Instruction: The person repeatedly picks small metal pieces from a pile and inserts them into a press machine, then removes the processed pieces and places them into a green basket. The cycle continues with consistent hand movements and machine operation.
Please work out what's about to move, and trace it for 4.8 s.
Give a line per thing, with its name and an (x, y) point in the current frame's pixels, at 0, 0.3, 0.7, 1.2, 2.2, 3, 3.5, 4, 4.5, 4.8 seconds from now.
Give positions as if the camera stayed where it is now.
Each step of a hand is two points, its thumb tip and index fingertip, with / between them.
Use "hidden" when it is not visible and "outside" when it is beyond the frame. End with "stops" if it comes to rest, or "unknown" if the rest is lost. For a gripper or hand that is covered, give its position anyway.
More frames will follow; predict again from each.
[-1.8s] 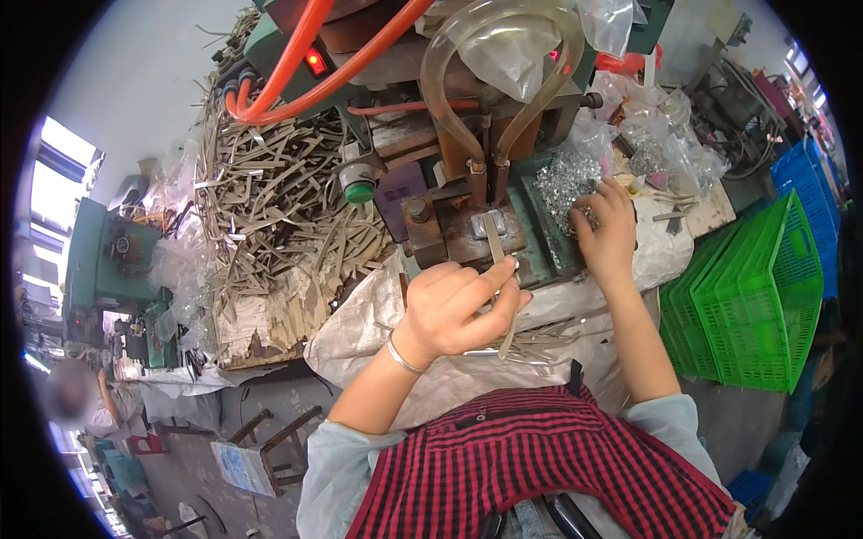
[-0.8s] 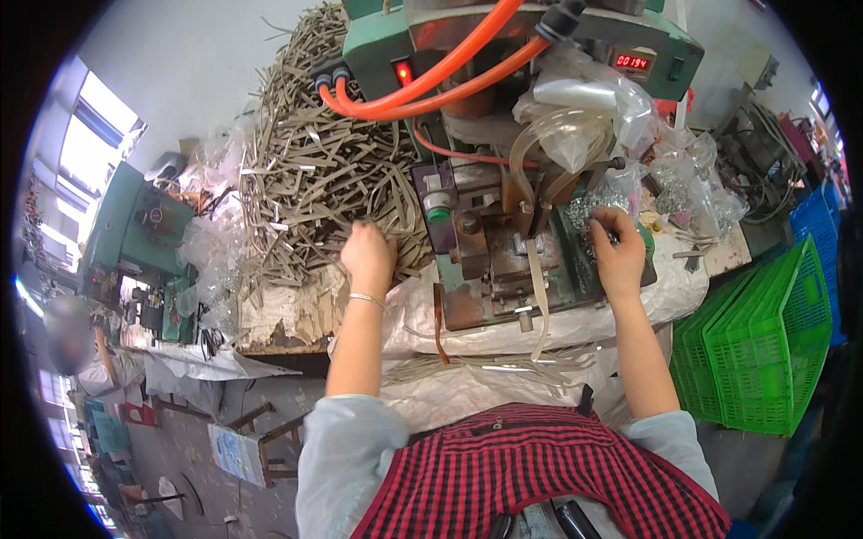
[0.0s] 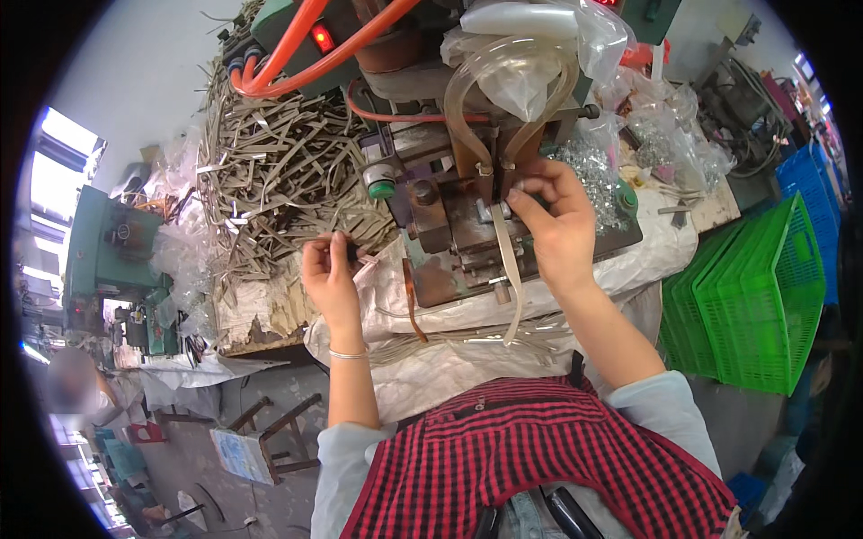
flat braided metal strip: (328, 239) (333, 184) (509, 259) (525, 259) (525, 269) hidden hidden hidden hidden hidden
flat braided metal strip: hidden hidden hidden hidden hidden (426, 221) (515, 264) (514, 273) stops
left hand: (336, 234)/(340, 241) (341, 186)/(339, 179) (521, 281)/(519, 276) (519, 294)/(523, 279) (321, 206)/(312, 196) (426, 228)/(426, 218) (513, 272)/(520, 268) (267, 257)/(267, 250) (320, 226)/(317, 222) (317, 247)/(313, 231)
right hand: (509, 197)/(518, 168) (503, 197)/(510, 159) (591, 205)/(595, 193) (607, 184)/(607, 177) (558, 193)/(556, 181) (513, 224)/(516, 166) (563, 185)/(566, 179) (598, 179)/(600, 172) (600, 203)/(603, 200) (596, 201)/(591, 190)

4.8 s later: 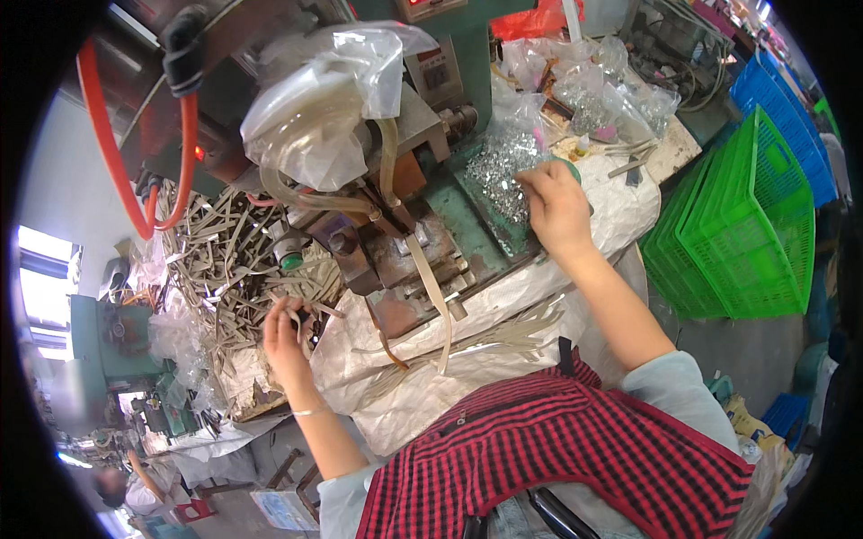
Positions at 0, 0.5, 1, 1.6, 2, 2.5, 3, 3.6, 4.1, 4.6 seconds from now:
flat braided metal strip: hidden (449, 332) (289, 319) (239, 256) (269, 269) (418, 283) (246, 297) (440, 283) (476, 278) (476, 278)
left hand: (285, 308)/(278, 294) (444, 355)/(441, 340) (303, 302)/(296, 300) (252, 247)/(257, 239) (257, 275)/(250, 256) (424, 305)/(415, 301) (269, 277)/(267, 272) (443, 282)/(445, 281) (275, 332)/(275, 328) (281, 284)/(281, 271)
right hand: (529, 188)/(521, 179) (531, 190)/(531, 179) (538, 186)/(541, 185) (495, 166)/(494, 161) (403, 226)/(398, 187) (502, 191)/(494, 166) (419, 245)/(394, 235) (486, 181)/(487, 175) (566, 163)/(559, 157) (546, 183)/(546, 171)

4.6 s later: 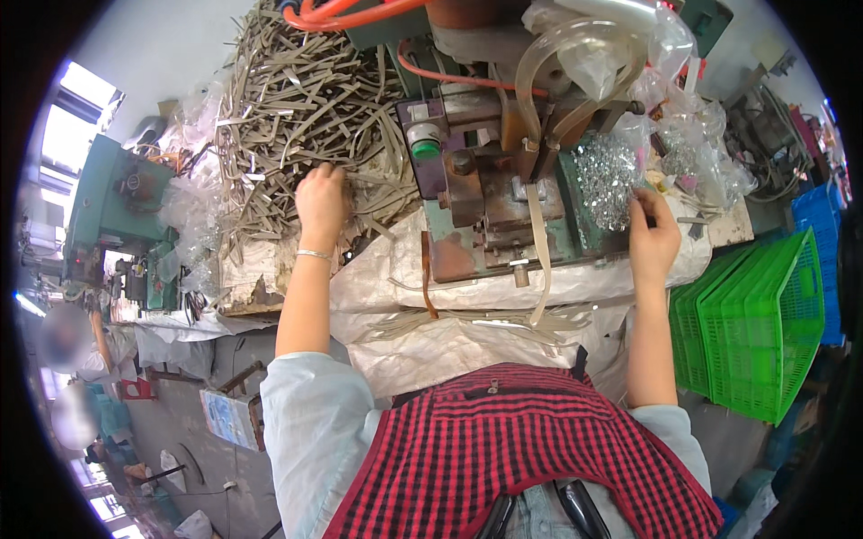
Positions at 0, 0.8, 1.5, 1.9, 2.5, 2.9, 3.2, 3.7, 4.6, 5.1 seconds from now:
flat braided metal strip: hidden (445, 265) (407, 128) (398, 189) (387, 126) (509, 215) (537, 244) (544, 253) stops
left hand: (334, 187)/(339, 174) (427, 260)/(437, 250) (374, 119)/(387, 104) (400, 178)/(412, 157) (378, 124)/(383, 102) (495, 237)/(502, 226) (543, 253)/(547, 254) (437, 185)/(406, 167) (367, 205)/(367, 200) (342, 206)/(345, 197)
right hand: (633, 202)/(637, 191) (599, 189)/(596, 181) (539, 180)/(546, 167) (558, 167)/(558, 155) (529, 177)/(549, 136) (585, 201)/(590, 170) (617, 188)/(623, 184) (626, 188)/(627, 186) (576, 194)/(579, 172) (531, 176)/(545, 142)

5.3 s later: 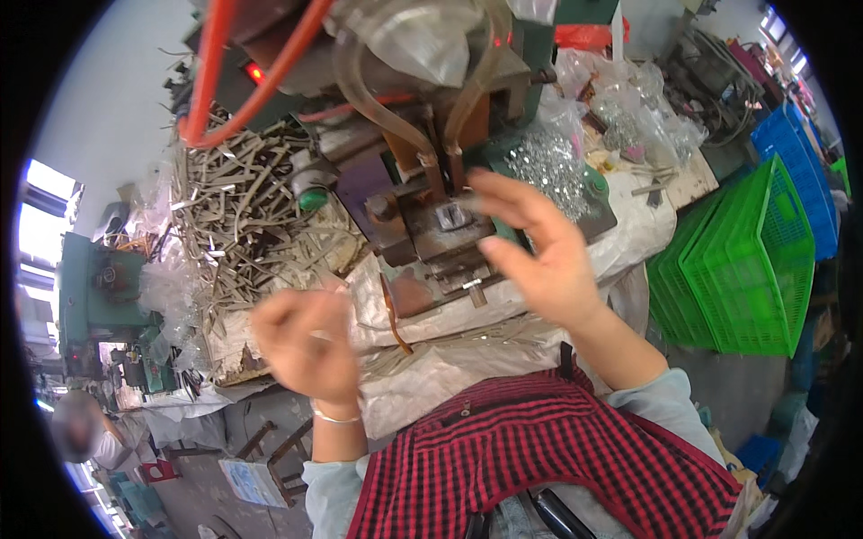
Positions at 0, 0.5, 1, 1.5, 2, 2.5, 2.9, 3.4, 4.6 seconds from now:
flat braided metal strip: (321, 330) (471, 263) (482, 273) (482, 273) (482, 273) hidden hidden hidden hidden
flat braided metal strip: hidden hidden hidden hidden (296, 246) (293, 243) (471, 267) (473, 276) (473, 276)
left hand: (336, 291)/(333, 287) (489, 286)/(489, 275) (328, 285)/(335, 261) (251, 269)/(252, 262) (311, 246)/(313, 240) (305, 237)/(297, 229) (479, 278)/(480, 273) (378, 345)/(375, 336) (305, 255)/(311, 255)
right hand: (493, 229)/(493, 182) (552, 183)/(558, 174) (562, 181)/(566, 180) (573, 188)/(572, 179) (473, 194)/(476, 167) (458, 215)/(462, 168) (544, 192)/(547, 178) (588, 170)/(585, 161) (461, 202)/(471, 165)

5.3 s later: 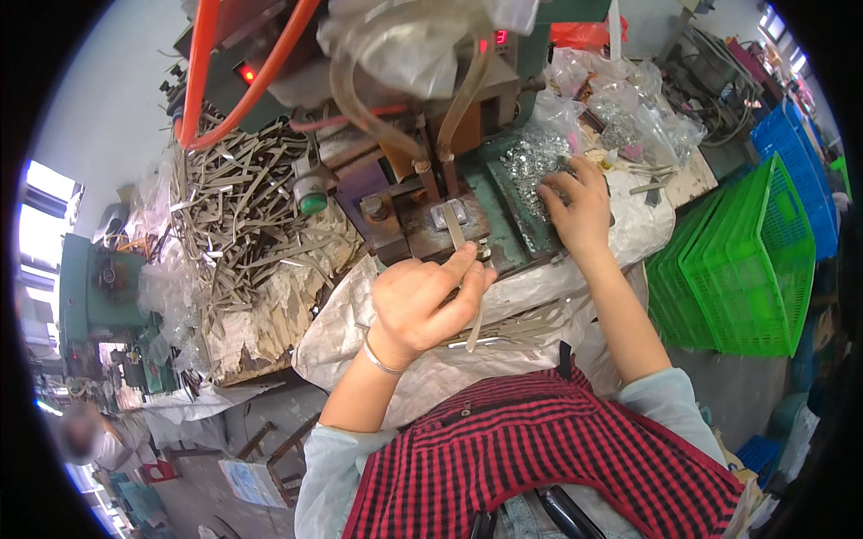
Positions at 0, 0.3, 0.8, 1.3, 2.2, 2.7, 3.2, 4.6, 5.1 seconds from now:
flat braided metal strip: hidden hidden hidden hidden (467, 271) (462, 271) (447, 286) hidden hidden
left hand: (483, 275)/(478, 271) (443, 298)/(445, 293) (299, 274)/(299, 270) (293, 242)/(292, 237) (476, 283)/(476, 276) (476, 282)/(479, 273) (276, 256)/(273, 242) (464, 278)/(467, 272) (474, 282)/(475, 266)
right hand: (544, 189)/(547, 179) (509, 171)/(511, 163) (536, 166)/(535, 160) (496, 204)/(491, 192) (553, 200)/(558, 186) (582, 162)/(584, 157) (546, 158)/(544, 157) (527, 203)/(527, 179) (593, 166)/(589, 161)

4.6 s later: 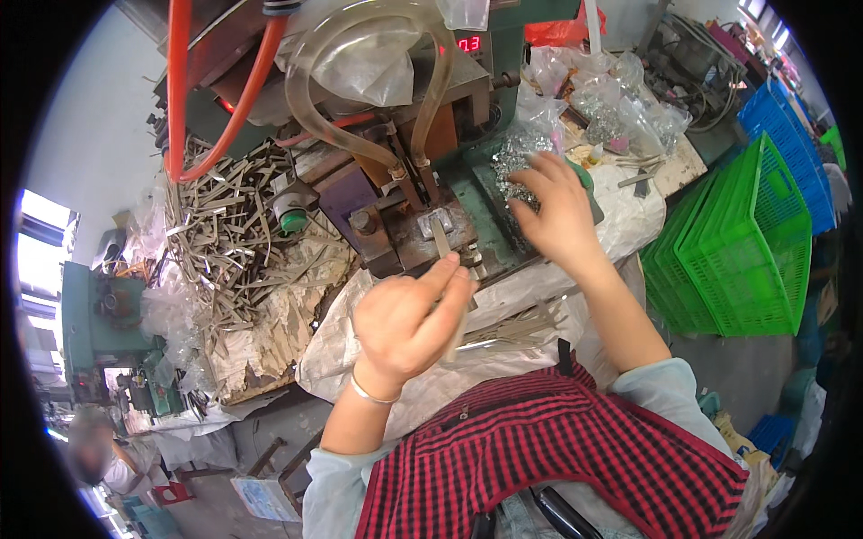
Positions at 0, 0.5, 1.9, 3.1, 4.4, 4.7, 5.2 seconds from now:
flat braided metal strip: hidden hidden (323, 308) (467, 281) (467, 281) hidden hidden
flat braided metal strip: hidden hidden hidden hidden (283, 271) (414, 270) (464, 273)
left hand: (455, 283)/(456, 278) (465, 286)/(464, 271) (310, 323)/(313, 311) (442, 308)/(453, 308) (274, 265)/(281, 266) (420, 297)/(419, 293) (477, 284)/(473, 277)
right hand: (514, 204)/(512, 181) (578, 163)/(574, 158) (442, 206)/(446, 174) (523, 172)/(522, 164) (449, 205)/(455, 170) (448, 230)/(447, 171) (540, 184)/(545, 177)

